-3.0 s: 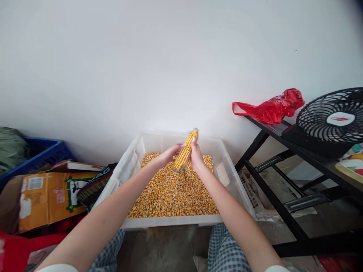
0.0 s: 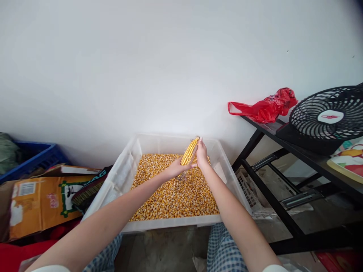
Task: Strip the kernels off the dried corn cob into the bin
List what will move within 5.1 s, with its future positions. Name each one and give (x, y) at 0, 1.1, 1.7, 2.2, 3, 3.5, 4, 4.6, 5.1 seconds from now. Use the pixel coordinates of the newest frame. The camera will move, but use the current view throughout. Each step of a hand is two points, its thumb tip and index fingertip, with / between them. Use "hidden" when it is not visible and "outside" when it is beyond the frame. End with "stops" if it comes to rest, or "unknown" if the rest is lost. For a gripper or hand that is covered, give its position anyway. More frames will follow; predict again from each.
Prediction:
dried yellow corn cob: (188, 153) (180, 151) (178, 151) (179, 151) (175, 148) (174, 149) (173, 148) (172, 148) (176, 148)
left hand: (194, 166)/(193, 163) (176, 146)/(188, 151) (174, 145)/(185, 148) (176, 146)/(186, 148) (171, 143)/(180, 143) (170, 143)/(179, 144) (169, 142)/(178, 144) (168, 142)/(178, 143) (171, 143)/(182, 145)
right hand: (201, 138)/(195, 142) (182, 144)/(179, 140) stops

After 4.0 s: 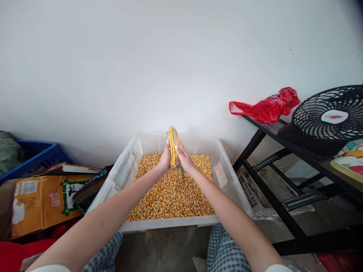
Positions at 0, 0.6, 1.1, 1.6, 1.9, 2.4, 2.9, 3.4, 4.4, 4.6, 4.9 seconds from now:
dried yellow corn cob: (174, 147) (173, 147) (176, 147) (178, 148) (176, 147) (174, 146) (165, 147) (164, 149) stops
right hand: (176, 148)/(178, 140) (175, 150)/(176, 141) (183, 145)/(176, 143) (178, 147)/(176, 143) (180, 146)/(176, 142) (176, 148)/(175, 141) (169, 156)/(167, 149) (165, 166)/(164, 154) (162, 171)/(166, 155) (163, 172)/(164, 156) (162, 172)/(165, 158)

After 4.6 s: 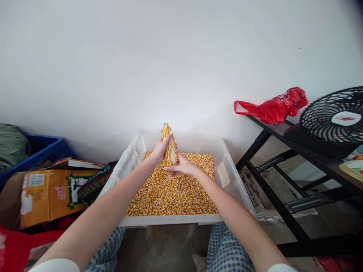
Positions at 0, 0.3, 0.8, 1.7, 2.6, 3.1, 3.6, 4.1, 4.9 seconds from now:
dried yellow corn cob: (170, 147) (170, 147) (171, 148) (172, 149) (170, 150) (171, 149) (172, 151) (171, 154) (176, 156)
left hand: (173, 133)/(174, 138) (173, 133)/(174, 138) (174, 135)/(174, 139) (175, 136)/(175, 141) (172, 132)/(174, 140) (174, 133)/(176, 140) (176, 134)/(178, 142) (177, 137)/(181, 143) (182, 143)/(185, 143)
right hand: (166, 169)/(168, 154) (166, 170)/(168, 156) (165, 166)/(167, 158) (165, 166)/(166, 160) (170, 167)/(166, 162) (167, 163)/(168, 156) (168, 163)/(169, 158) (169, 162)/(169, 161) (170, 158)/(170, 152)

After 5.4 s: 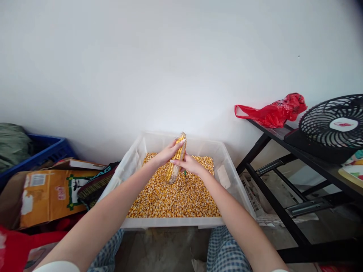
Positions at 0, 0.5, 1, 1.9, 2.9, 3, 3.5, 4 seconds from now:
dried yellow corn cob: (177, 157) (177, 157) (176, 158) (176, 159) (189, 151) (191, 152) (195, 160) (190, 153)
left hand: (183, 142)/(186, 143) (183, 141)/(187, 143) (182, 140)/(189, 148) (181, 140)/(190, 150) (191, 162)/(192, 150) (190, 163)/(190, 153) (197, 170)/(198, 162) (195, 163)/(194, 153)
right hand: (173, 162)/(173, 156) (173, 160)/(172, 154) (176, 160)/(172, 157) (179, 152)/(174, 151) unknown

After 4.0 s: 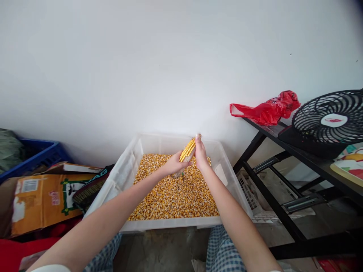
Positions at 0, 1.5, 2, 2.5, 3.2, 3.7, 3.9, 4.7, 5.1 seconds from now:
dried yellow corn cob: (187, 153) (189, 155) (194, 158) (191, 157) (191, 162) (189, 156) (191, 159) stops
left hand: (191, 163)/(191, 153) (188, 164)/(186, 158) (194, 169)/(193, 162) (190, 166)/(188, 162) (195, 172)/(194, 167) (190, 167)/(189, 159) (185, 168)/(186, 158) (195, 168)/(192, 166) (187, 169)/(186, 159)
right hand: (198, 137)/(193, 140) (209, 141)/(198, 143) (216, 141)/(203, 144) (213, 141)/(202, 144) (220, 140)/(208, 145) (212, 143)/(204, 145) (212, 147)/(206, 149) (220, 142)/(210, 142) (214, 145)/(210, 150)

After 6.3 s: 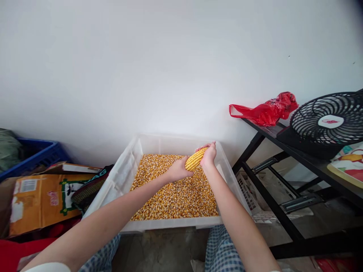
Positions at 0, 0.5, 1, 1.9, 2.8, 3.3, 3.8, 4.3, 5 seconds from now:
dried yellow corn cob: (193, 161) (189, 160) (193, 159) (192, 160) (183, 151) (180, 147) (181, 147) (179, 147) (177, 143)
left hand: (193, 174)/(192, 164) (195, 167)/(195, 165) (189, 171)/(187, 163) (188, 172)/(188, 162) (190, 157)/(188, 155) (177, 142)/(187, 153) (177, 142)/(187, 153) (176, 141)/(184, 152) (173, 139)/(184, 146)

